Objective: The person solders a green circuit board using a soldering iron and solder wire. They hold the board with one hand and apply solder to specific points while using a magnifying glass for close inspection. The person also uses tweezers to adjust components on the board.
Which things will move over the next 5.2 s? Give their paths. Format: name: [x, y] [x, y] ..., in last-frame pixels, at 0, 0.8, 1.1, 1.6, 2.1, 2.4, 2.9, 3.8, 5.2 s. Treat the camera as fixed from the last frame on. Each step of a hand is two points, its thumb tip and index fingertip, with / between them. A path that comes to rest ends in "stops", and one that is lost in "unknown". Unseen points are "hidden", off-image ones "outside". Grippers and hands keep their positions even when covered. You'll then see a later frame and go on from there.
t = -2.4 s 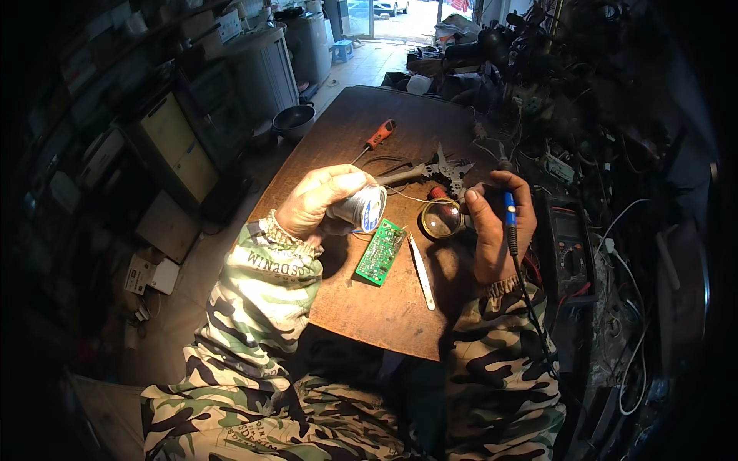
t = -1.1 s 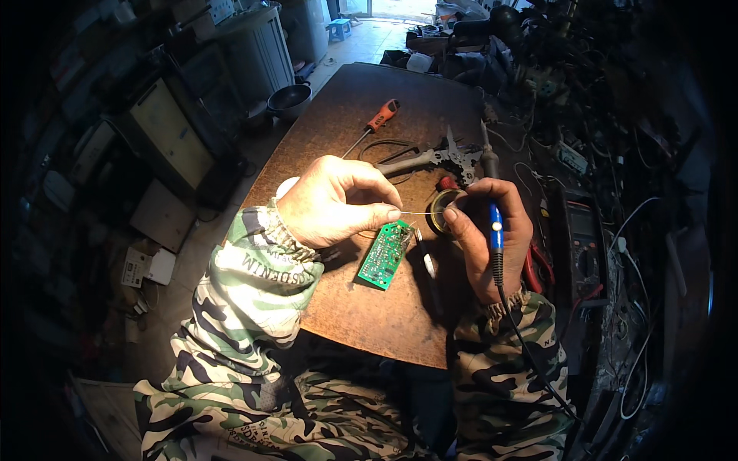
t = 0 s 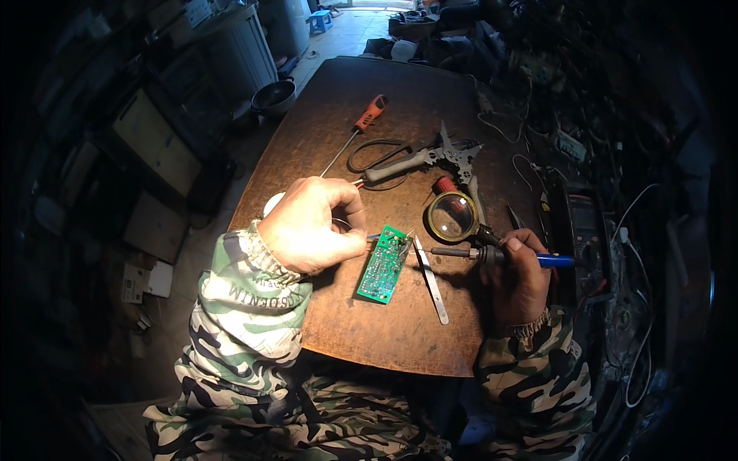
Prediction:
blue-handled soldering iron: [507, 257] [499, 253] [499, 255] [508, 254] [477, 245] [479, 243] [483, 237] [501, 246] [494, 244]
thin solder wire strand: [371, 239] [376, 240] [383, 245] [400, 234] [413, 245] [414, 246] [410, 245] [378, 241] [385, 249]
left hand: [354, 236]/[352, 233] [366, 238]/[356, 230] [371, 240]/[363, 231] [393, 239]/[384, 234] [397, 249]/[394, 238] [397, 252]/[394, 240] [398, 249]/[396, 241] [362, 234]/[352, 233] [375, 244]/[367, 237]
right hand: [512, 239]/[501, 242] [491, 239]/[487, 245] [493, 240]/[488, 247] [489, 249]/[491, 211] [440, 252]/[453, 217] [447, 250]/[457, 218] [458, 251]/[465, 217] [500, 228]/[484, 231] [491, 228]/[483, 237]

